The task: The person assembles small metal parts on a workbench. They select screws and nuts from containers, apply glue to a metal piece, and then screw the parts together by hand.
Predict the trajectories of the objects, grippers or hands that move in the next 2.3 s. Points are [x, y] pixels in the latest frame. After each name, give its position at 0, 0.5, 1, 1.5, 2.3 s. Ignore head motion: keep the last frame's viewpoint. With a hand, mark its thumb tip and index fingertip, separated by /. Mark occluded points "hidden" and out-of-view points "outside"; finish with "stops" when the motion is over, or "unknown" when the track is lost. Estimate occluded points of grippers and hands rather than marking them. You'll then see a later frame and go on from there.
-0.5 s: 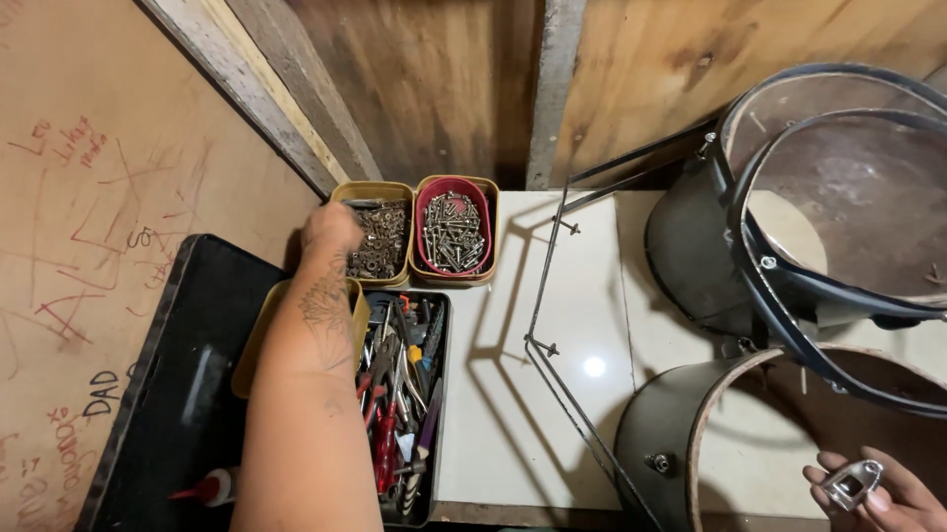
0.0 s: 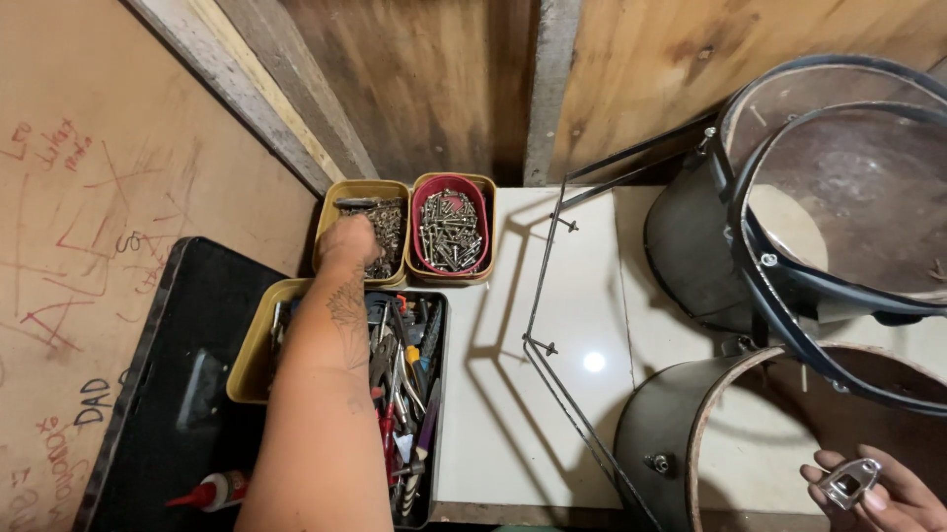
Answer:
chrome drum lug: [849, 482] [850, 483] [844, 482] [840, 480] outside
left hand: [379, 255]/[366, 248] [378, 257]/[371, 250] [382, 255]/[372, 256] [371, 220]/[358, 227] outside
right hand: [866, 499]/[857, 455] [868, 500]/[861, 456] [865, 497]/[855, 455] [864, 497]/[851, 453] outside

